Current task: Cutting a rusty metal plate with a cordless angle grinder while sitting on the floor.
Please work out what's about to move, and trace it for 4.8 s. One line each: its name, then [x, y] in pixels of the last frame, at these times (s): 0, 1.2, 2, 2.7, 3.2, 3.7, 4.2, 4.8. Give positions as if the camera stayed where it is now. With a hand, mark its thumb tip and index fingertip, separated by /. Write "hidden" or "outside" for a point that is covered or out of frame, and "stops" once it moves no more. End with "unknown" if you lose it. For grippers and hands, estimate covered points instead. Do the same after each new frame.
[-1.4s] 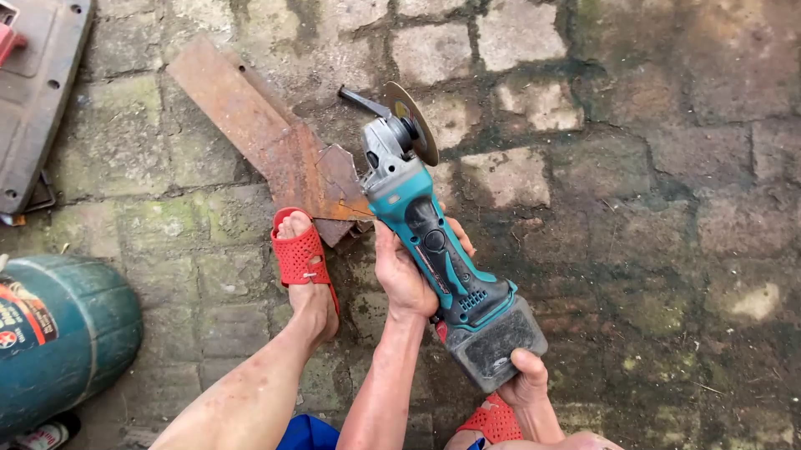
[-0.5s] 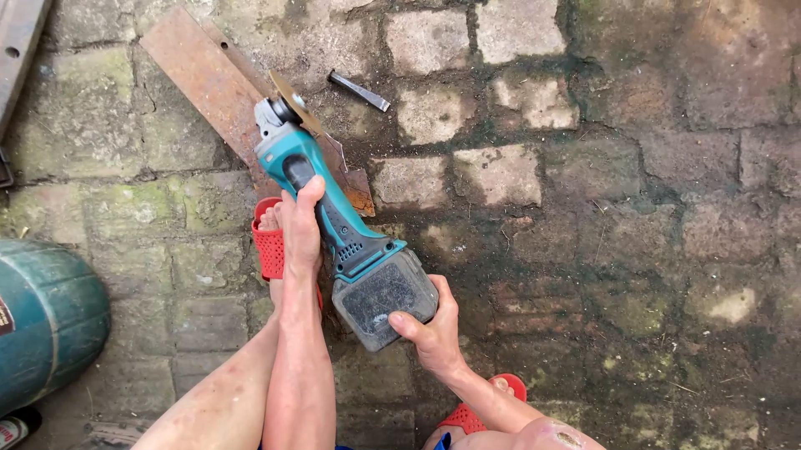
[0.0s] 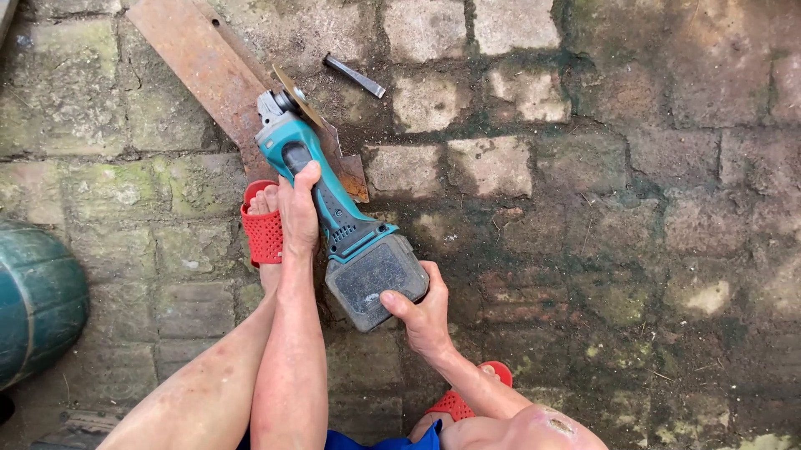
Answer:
left hand: [322, 165]/[308, 160] [329, 159]/[316, 166] [330, 159]/[317, 167] [337, 162]/[319, 168] stops
right hand: [374, 294]/[400, 271] [380, 286]/[404, 264] [389, 282]/[410, 265] [399, 279]/[419, 266] stops

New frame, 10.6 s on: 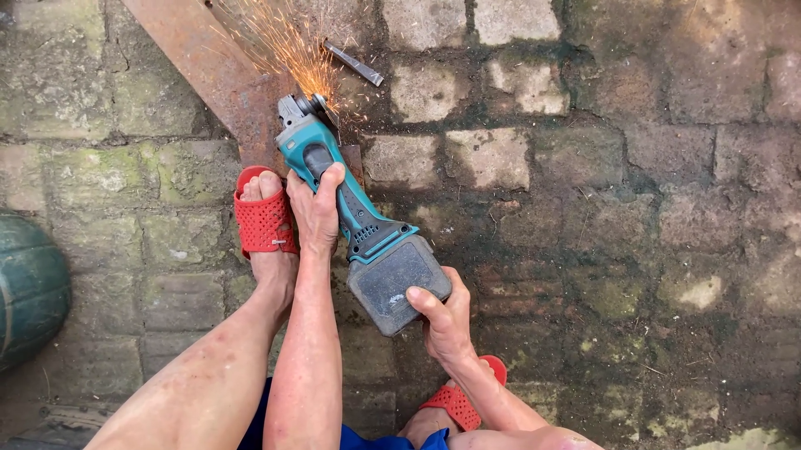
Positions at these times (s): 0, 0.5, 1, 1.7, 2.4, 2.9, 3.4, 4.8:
teal cordless angle grinder: [347, 206] [346, 207] [343, 210] [340, 207] [336, 216] [507, 179] [569, 201] [650, 268]
small jagged rusty metal plate: [272, 132] [272, 132] [272, 132] [272, 132] [272, 132] [272, 132] [272, 132] [322, 146]
left hand: [347, 167]/[316, 166] [345, 168]/[315, 164] [331, 173]/[316, 170] [327, 172]/[313, 170] [316, 179]/[325, 180] [531, 191]/[499, 130] [600, 223]/[573, 169] [341, 139]/[327, 107]
right hand: [405, 290]/[422, 276] [398, 297]/[419, 278] [407, 304]/[414, 279] [405, 305]/[411, 278] [402, 318]/[417, 277] [531, 324]/[523, 275] [550, 362]/[545, 304] [601, 347]/[609, 294]

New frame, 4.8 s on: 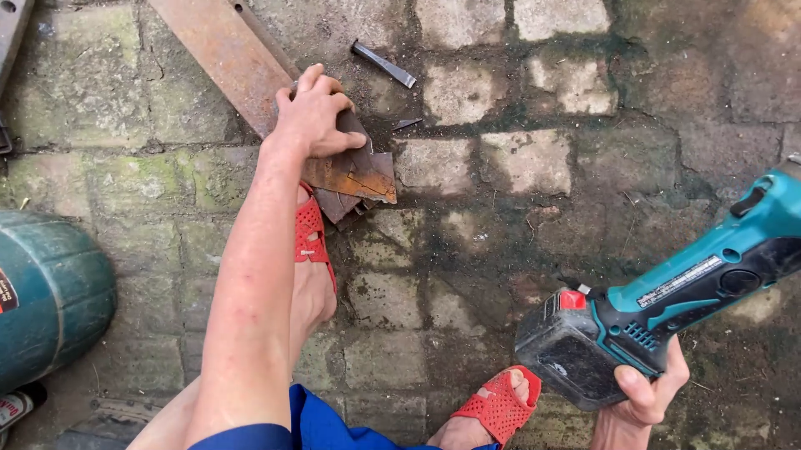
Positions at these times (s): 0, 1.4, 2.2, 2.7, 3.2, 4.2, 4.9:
teal cordless angle grinder: [695, 285] [585, 245] [533, 247] [517, 249] [479, 242] [313, 232] [318, 203]
small jagged rusty metal plate: [340, 153] [336, 171] [332, 171] [338, 163] [347, 165] stops
left hand: [362, 143]/[348, 112] [301, 200]/[289, 217] [309, 195]/[298, 202] [314, 190]/[292, 195] [288, 177]/[261, 176] [312, 203]/[320, 199] [316, 175]/[316, 194]
right hand: [633, 370]/[645, 310] [559, 355]/[565, 290] [522, 374]/[524, 304] [511, 372]/[514, 302] [493, 367]/[493, 295] [393, 323]/[386, 259] [388, 289]/[381, 239]

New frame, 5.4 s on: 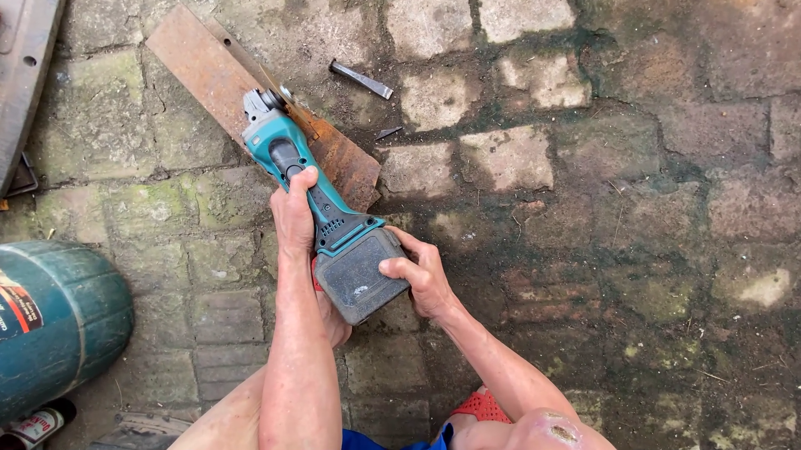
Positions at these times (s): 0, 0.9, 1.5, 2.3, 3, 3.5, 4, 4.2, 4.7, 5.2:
left hand: [311, 172]/[312, 189] [320, 169]/[315, 185] [321, 168]/[315, 184] [321, 167]/[316, 184] [318, 166]/[316, 183] [323, 166]/[317, 182] [324, 167]/[316, 181] [323, 167]/[316, 180] [328, 169]/[319, 181] [327, 172]/[319, 186]
right hand: [378, 273]/[374, 228] [382, 270]/[377, 229] [385, 267]/[377, 230] [386, 264]/[379, 227] [388, 259]/[380, 224] [392, 261]/[383, 225] stops

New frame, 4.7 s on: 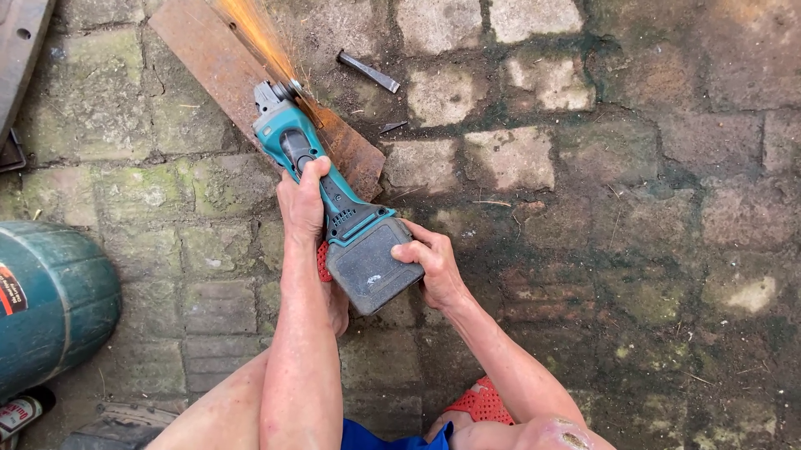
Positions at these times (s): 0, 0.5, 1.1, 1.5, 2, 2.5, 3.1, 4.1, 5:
teal cordless angle grinder: [325, 188] [325, 189] [328, 191] [329, 190] [331, 192] [331, 192] [333, 191] [339, 195] [342, 198]
left hand: [331, 158]/[319, 171] [330, 162]/[320, 176] [332, 162]/[322, 174] [334, 162]/[321, 171] [336, 163]/[322, 170] [338, 162]/[319, 168] [341, 164]/[319, 170] [345, 168]/[319, 168] [352, 171]/[318, 166]
right hand: [395, 255]/[386, 221] [393, 259]/[385, 222] [393, 257]/[386, 223] [393, 258]/[385, 224] [395, 261]/[387, 225] [395, 257]/[388, 223] [400, 258]/[392, 223] [406, 261]/[397, 229] [407, 266]/[397, 230]

